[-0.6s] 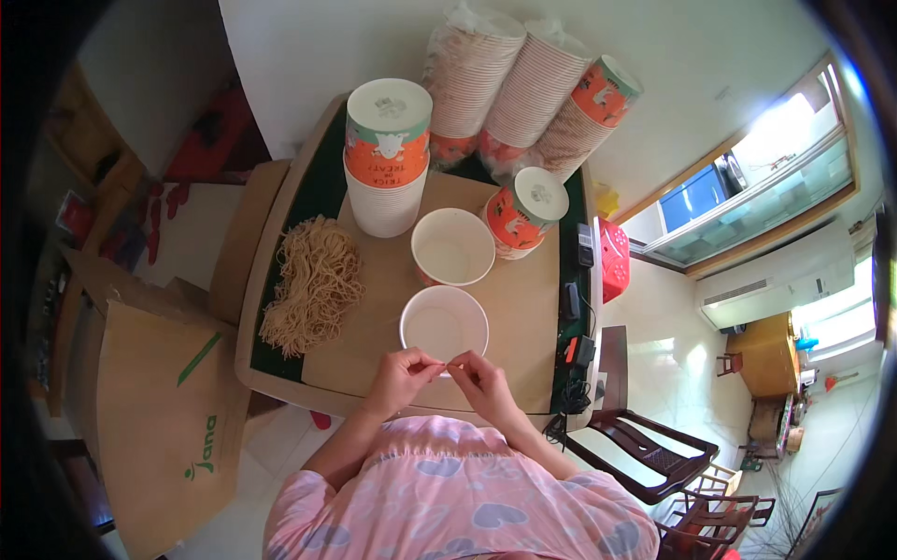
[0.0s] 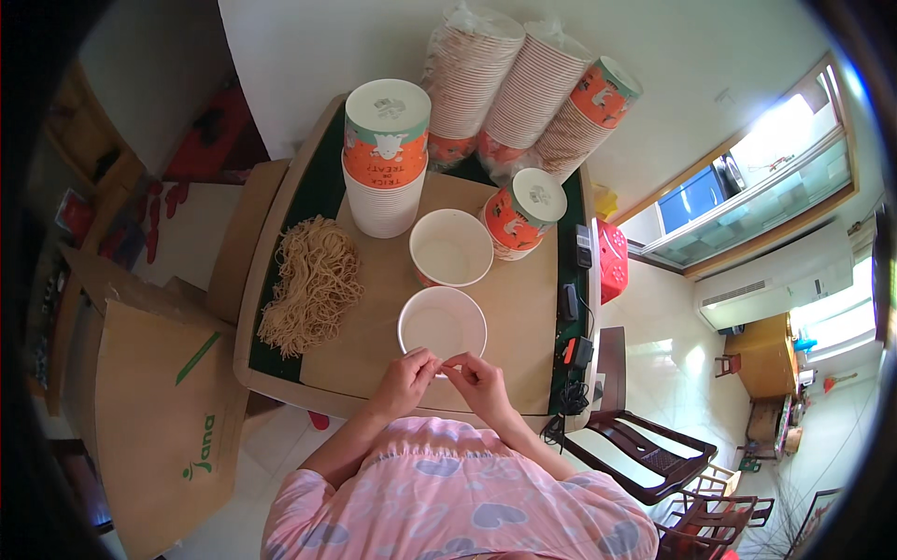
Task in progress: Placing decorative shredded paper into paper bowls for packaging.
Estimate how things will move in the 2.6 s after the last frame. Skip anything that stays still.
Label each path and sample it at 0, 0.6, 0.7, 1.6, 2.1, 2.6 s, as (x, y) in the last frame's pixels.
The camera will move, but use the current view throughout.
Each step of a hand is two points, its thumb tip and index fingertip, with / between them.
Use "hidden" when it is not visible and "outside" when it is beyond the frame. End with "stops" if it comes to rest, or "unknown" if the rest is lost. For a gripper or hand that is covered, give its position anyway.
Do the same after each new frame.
orange trick-or-treat paper bowl: (442, 326) (442, 330) (441, 329) (419, 356) (385, 357) (398, 352)
short piece of tan paper twine: (444, 367) (501, 357) (500, 361) (475, 380) stops
left hand: (438, 365)/(434, 370) (473, 372)/(469, 362) (468, 375)/(465, 365) (362, 334)/(388, 319) (377, 366)/(375, 362) (372, 348)/(375, 347)
right hand: (449, 371)/(450, 366) (503, 337)/(504, 340) (502, 340)/(503, 343) (486, 351)/(486, 352) stops

